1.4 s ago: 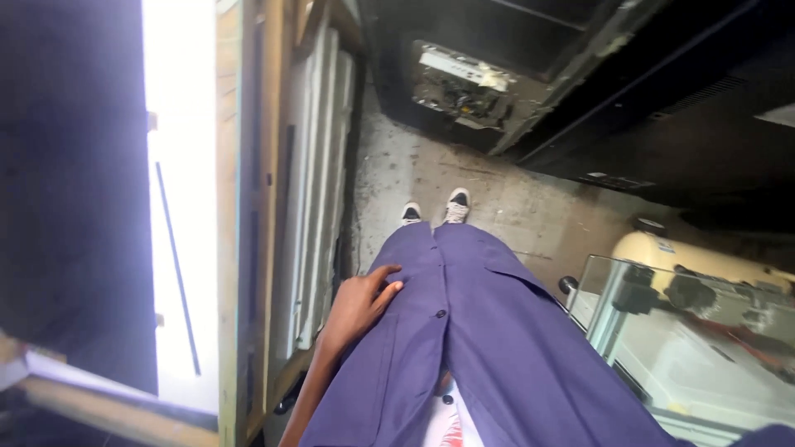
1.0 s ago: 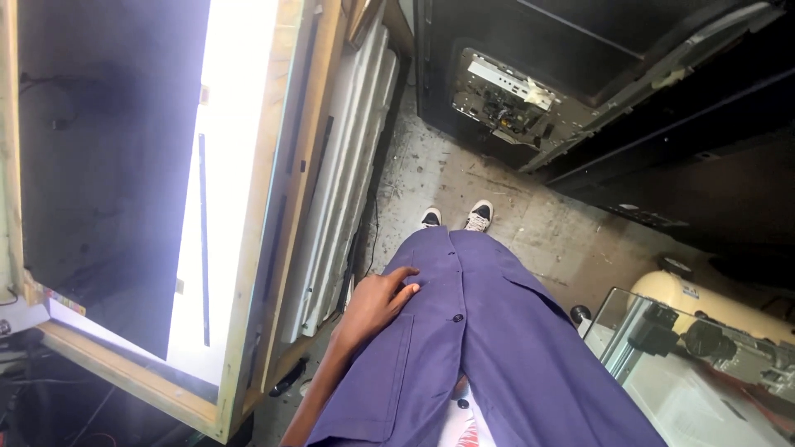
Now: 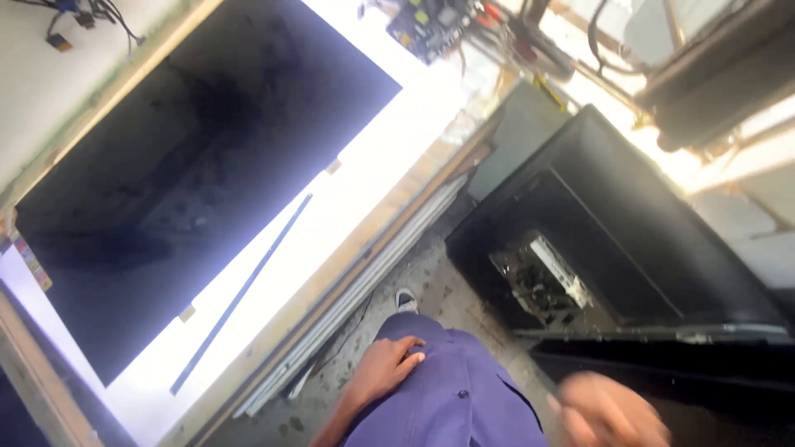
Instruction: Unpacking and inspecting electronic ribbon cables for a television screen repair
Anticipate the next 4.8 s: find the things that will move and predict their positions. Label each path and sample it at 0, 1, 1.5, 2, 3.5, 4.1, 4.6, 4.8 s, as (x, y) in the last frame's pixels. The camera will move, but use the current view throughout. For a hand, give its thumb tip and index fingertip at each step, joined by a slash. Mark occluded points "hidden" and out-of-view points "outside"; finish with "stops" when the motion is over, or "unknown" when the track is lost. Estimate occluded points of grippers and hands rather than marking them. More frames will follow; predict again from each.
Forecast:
small square plastic box of parts: hidden outside outside outside outside (305, 66) (315, 96) (314, 94)
square plastic lid with label: hidden outside outside outside (313, 86) (287, 99) (288, 104) (281, 100)
left hand: (421, 355)/(423, 345) (344, 226)/(358, 239) (334, 230)/(351, 239) (354, 165)/(354, 166) (332, 142)/(325, 139) (333, 142)/(316, 137) stops
right hand: (546, 362)/(551, 343) (397, 134)/(386, 132) (380, 9)/outside (354, 45)/(341, 15) (338, 48)/outside (344, 118)/(336, 50) (342, 130)/(335, 66) (344, 129)/(335, 65)

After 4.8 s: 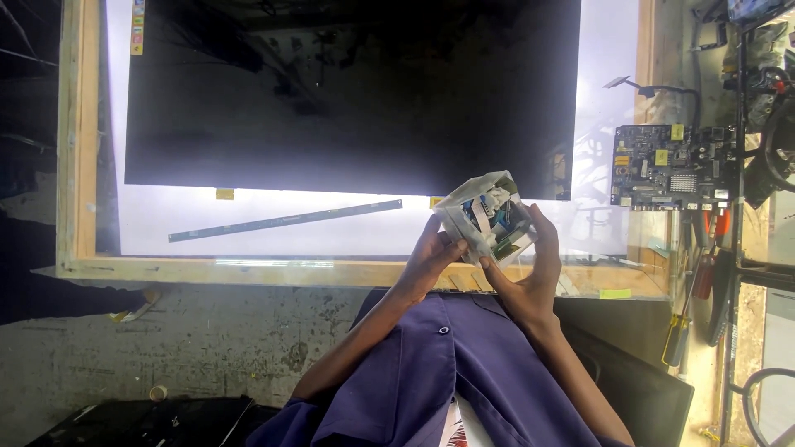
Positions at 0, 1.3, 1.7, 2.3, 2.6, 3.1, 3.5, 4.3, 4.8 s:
small square plastic box of parts: (488, 216) (648, 31) (674, 9) (681, 7) stops
left hand: (467, 243)/(458, 205) (457, 234)/(460, 223) (436, 232)/(438, 225) (419, 235)/(424, 229) (402, 239)/(409, 231) (398, 240)/(404, 233) (398, 241)/(404, 234) (387, 243)/(395, 237) (387, 242)/(394, 235)
right hand: (479, 258)/(535, 203) (614, 51)/(674, 26) (631, 30)/(706, 6) outside outside outside outside outside outside

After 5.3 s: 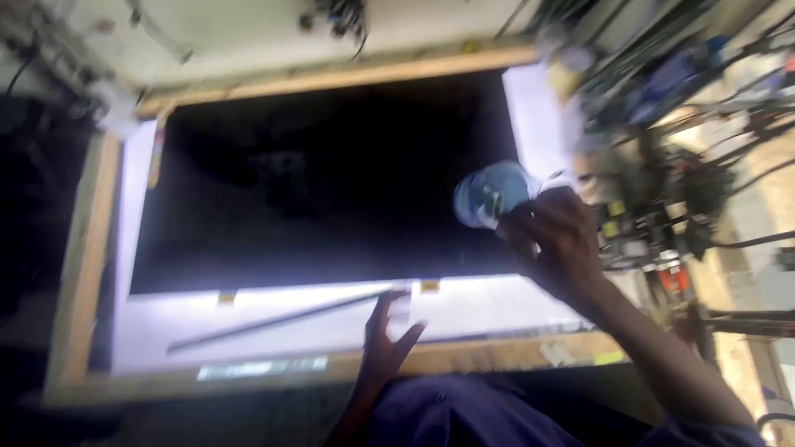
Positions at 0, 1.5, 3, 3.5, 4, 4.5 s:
light blue cut plastic bottle: (493, 195) (449, 308) (607, 289) stops
cut Safari bottle holding cables: hidden hidden (669, 59) (646, 65) (572, 137) (458, 316)
flat ribbon cable with blue ends: hidden hidden (719, 31) (711, 29) (592, 109) (452, 311)
left hand: (421, 324)/(402, 292) (403, 306)/(422, 298) (371, 320)/(377, 313) (373, 316)/(380, 309) (390, 314)/(396, 306) (460, 348)/(438, 292)
right hand: (509, 219)/(504, 228) (467, 334)/(461, 334) (672, 70)/(682, 66) (678, 45)/(682, 61) (576, 154)/(579, 162) (465, 352)/(471, 364)

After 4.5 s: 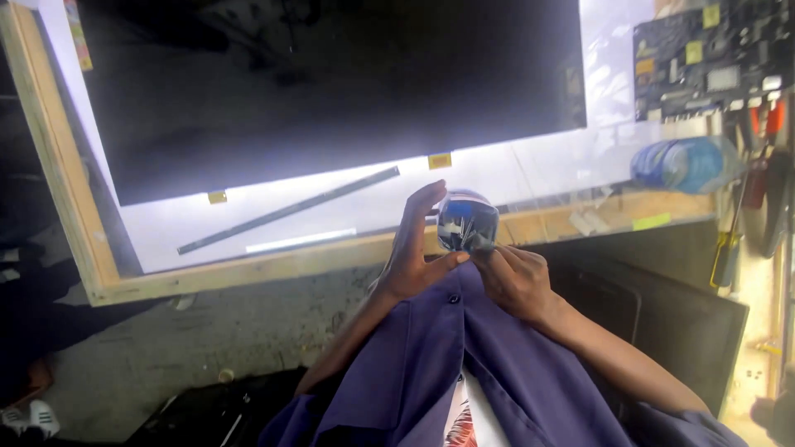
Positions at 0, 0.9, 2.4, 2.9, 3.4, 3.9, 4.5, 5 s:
cut Safari bottle holding cables: (467, 222) (463, 234) (420, 244) (419, 226) (421, 231) (443, 246) (437, 241) (442, 245)
flat ribbon cable with blue ends: (461, 211) (459, 230) hidden hidden hidden (454, 249) hidden hidden
left hand: (470, 257)/(442, 191) (468, 262)/(449, 210) (360, 294)/(345, 188) (406, 265)/(355, 175) (440, 268)/(382, 198) (461, 275)/(426, 231) (461, 269)/(444, 231) (460, 269)/(441, 231)
right hand: (477, 256)/(484, 266) (484, 266)/(480, 259) (448, 286)/(474, 223) (451, 260)/(467, 199) (458, 251)/(458, 190) (493, 280)/(490, 230) (457, 269)/(458, 263) (458, 285)/(454, 279)

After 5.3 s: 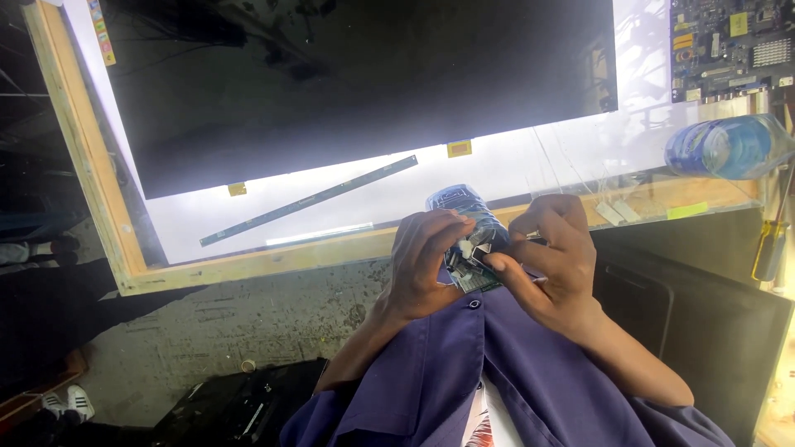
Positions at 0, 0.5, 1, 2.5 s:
cut Safari bottle holding cables: (468, 236) (471, 239) (478, 234) (489, 221)
flat ribbon cable with blue ends: hidden (496, 236) (514, 223) (551, 172)
left hand: (490, 270)/(472, 222) (491, 261)/(471, 206) (493, 256)/(475, 200) (494, 237)/(482, 187)
right hand: (492, 255)/(499, 264) (496, 243)/(505, 240) (515, 227)/(520, 233) (490, 230)/(504, 218)

